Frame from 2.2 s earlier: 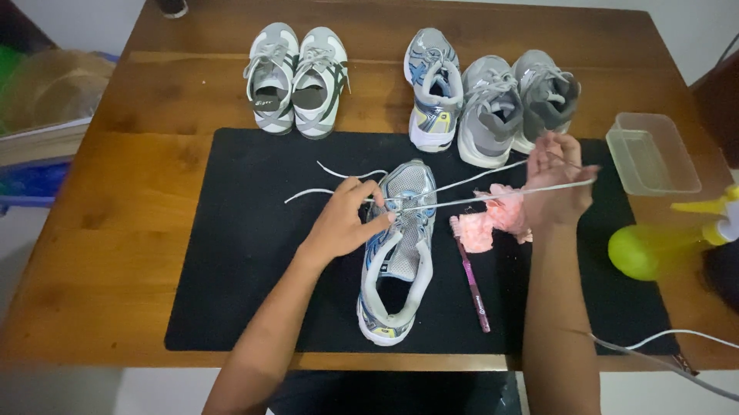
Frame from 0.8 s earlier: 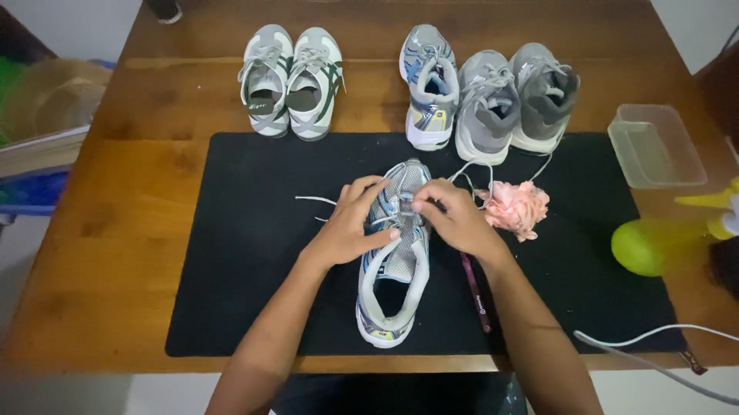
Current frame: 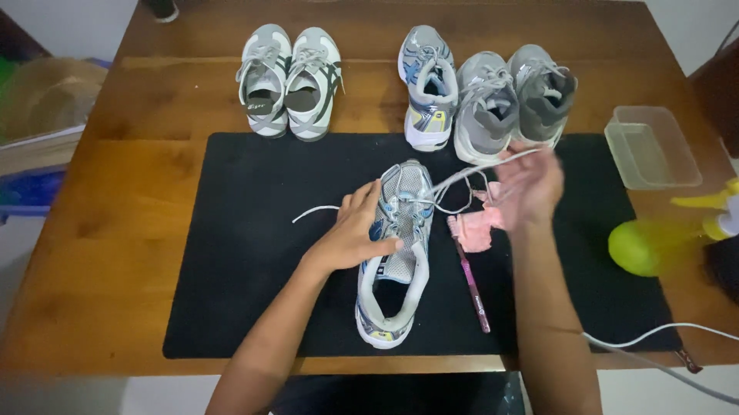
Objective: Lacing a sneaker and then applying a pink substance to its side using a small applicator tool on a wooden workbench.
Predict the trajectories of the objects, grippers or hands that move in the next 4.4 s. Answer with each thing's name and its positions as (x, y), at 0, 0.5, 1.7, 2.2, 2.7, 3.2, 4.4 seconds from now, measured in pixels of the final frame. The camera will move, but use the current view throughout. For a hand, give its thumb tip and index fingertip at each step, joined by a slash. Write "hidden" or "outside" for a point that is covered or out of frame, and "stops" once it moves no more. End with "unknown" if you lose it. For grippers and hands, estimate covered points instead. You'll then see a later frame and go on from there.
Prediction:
white shoelace: (433, 194) (421, 201) (412, 198) (407, 196) (406, 197) (404, 196) (412, 200)
left hand: (403, 251)/(377, 183) (369, 202)/(369, 178) (379, 205)/(394, 195) (361, 184)/(361, 188) (314, 167)/(319, 169) (312, 164)/(311, 167) (376, 205)/(380, 188)
right hand: (548, 146)/(527, 148) (506, 155)/(515, 150) (439, 202)/(433, 195) (445, 199)/(447, 195) (475, 175)/(476, 164) (485, 183)/(490, 176) (504, 154)/(508, 149)

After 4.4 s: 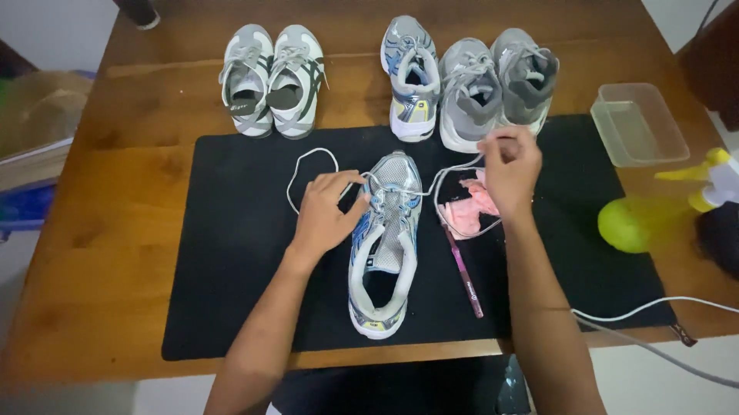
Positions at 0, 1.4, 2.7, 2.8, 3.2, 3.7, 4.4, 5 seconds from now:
grey and blue running sneaker: (386, 241) (386, 241) (365, 247) (358, 247) (348, 243) (350, 243) (348, 239) (372, 251)
white shoelace: (398, 190) (393, 190) (390, 197) (387, 196) (372, 189) (371, 189) (371, 185) (390, 217)
yellow-green spray bottle: (652, 217) (652, 217) (652, 217) (652, 217) (652, 217) (654, 220) (542, 312) (565, 293)
left hand: (363, 197)/(366, 181) (342, 194)/(349, 188) (350, 317)/(322, 247) (336, 314)/(320, 243) (314, 304)/(313, 249) (314, 303)/(311, 251) (319, 298)/(305, 239) (366, 318)/(331, 287)
right hand: (488, 139)/(491, 133) (440, 188)/(437, 176) (697, 209)/(717, 177) (707, 187)/outside (692, 207)/outside (655, 187)/(710, 149) (479, 284)/(492, 288) (505, 252)/(504, 256)

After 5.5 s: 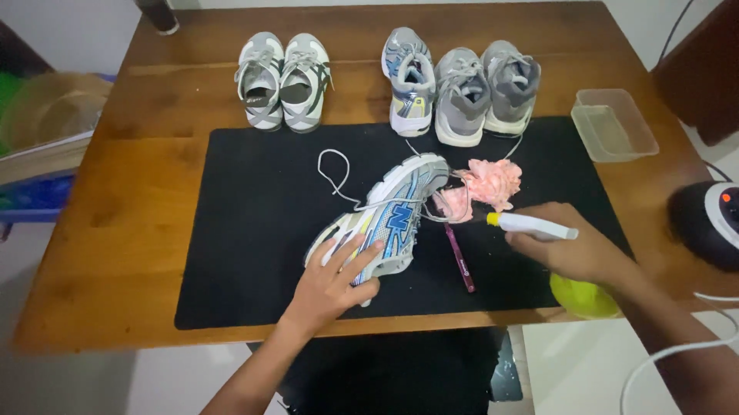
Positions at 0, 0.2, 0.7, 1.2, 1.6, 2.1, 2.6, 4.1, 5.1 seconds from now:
grey and blue running sneaker: (383, 224) (384, 225) (352, 191) (346, 190) (385, 158) (372, 152) (353, 149) stops
white shoelace: (390, 202) (391, 204) (369, 156) (367, 155) (426, 110) (411, 104) (410, 104) (386, 112) (379, 110)
yellow-green spray bottle: (570, 271) (559, 262) (566, 239) (622, 240) (629, 232) (616, 235) stops
pink toothbrush: (456, 244) (456, 244) (456, 244) (456, 244) (456, 244) (456, 244) (427, 229) (440, 212) (406, 173)
left hand: (376, 281)/(371, 282) (371, 284)/(373, 283) (335, 246)/(308, 201) (324, 224)/(300, 198) (324, 179)/(320, 167) (322, 168)/(317, 165) (306, 167)/(303, 165) (313, 169)/(308, 168) (321, 175)/(312, 174)
right hand: (506, 236)/(509, 249) (498, 237)/(500, 242) (530, 211)/(525, 205) (652, 208)/(648, 241) (598, 223)/(670, 222) (440, 252)/(467, 224) (430, 239)/(427, 233) (442, 216)/(433, 211) (401, 163)/(399, 177)

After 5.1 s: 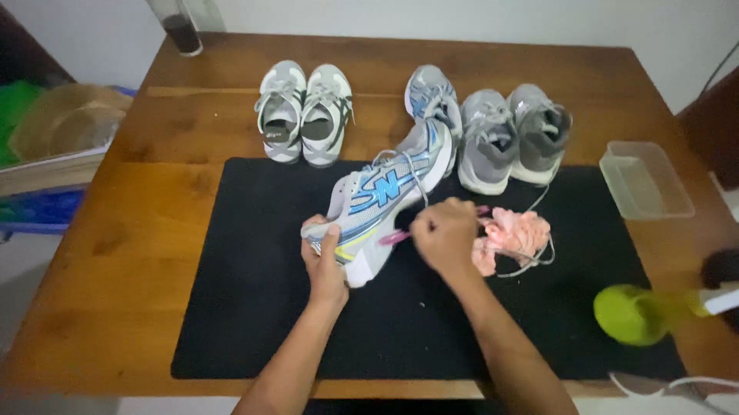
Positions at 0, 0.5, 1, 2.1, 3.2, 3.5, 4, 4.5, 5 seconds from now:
pink toothbrush: (430, 226) (435, 223) (417, 240) (425, 240) (439, 220) (442, 224) (434, 227) (420, 244) (439, 222)
left hand: (341, 225)/(331, 221) (360, 230)/(343, 231) (357, 233)/(341, 232) (343, 227)/(334, 223) (345, 227)/(336, 221) (346, 226)/(336, 221) (352, 226)/(342, 224) (344, 227)/(335, 224) (337, 229)/(335, 223)
right hand: (424, 213)/(422, 229) (428, 213)/(428, 228) (412, 228)/(417, 244) (415, 228)/(419, 248) (428, 204)/(432, 229) (432, 206)/(432, 234) (420, 212)/(426, 233) (407, 230)/(414, 251) (432, 205)/(431, 232)

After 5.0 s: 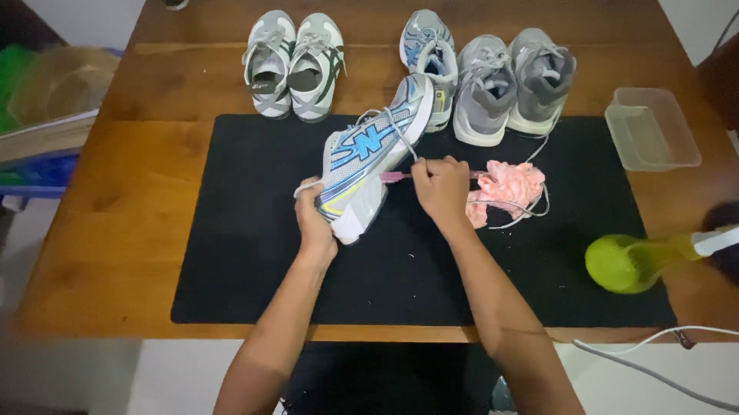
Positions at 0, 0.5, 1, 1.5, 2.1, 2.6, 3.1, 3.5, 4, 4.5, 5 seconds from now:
pink toothbrush: (430, 175) (420, 183) (434, 168) (440, 166) (422, 183) (403, 200) (404, 202) (400, 207) (411, 197) (415, 194) (431, 185)
right hand: (423, 159)/(422, 187) (410, 165)/(414, 190) (431, 151)/(432, 177) (437, 147)/(435, 175) (408, 166)/(411, 189) (392, 181)/(400, 205) (395, 183)/(401, 207) (386, 191)/(397, 212) (400, 179)/(404, 203) (405, 179)/(410, 202) (422, 168)/(425, 192)

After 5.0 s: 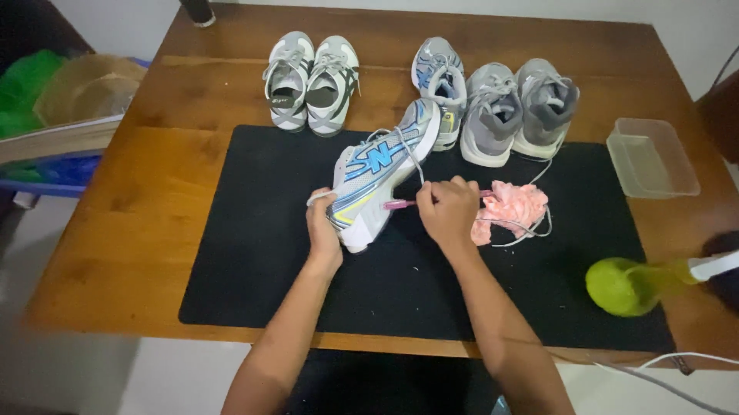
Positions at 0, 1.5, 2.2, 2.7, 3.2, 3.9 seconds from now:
pink toothbrush: (436, 199) (436, 202) (435, 203) (424, 214) (431, 205) (436, 206)
left hand: (341, 195)/(341, 190) (335, 194)/(333, 201) (346, 198)/(342, 199) (349, 199)/(341, 201) (365, 205)/(358, 209) (370, 205)/(364, 211)
right hand: (429, 183)/(430, 206) (428, 183)/(433, 206) (424, 184)/(429, 207) (410, 201)/(407, 181) (422, 189)/(426, 161) (431, 192)/(450, 150)

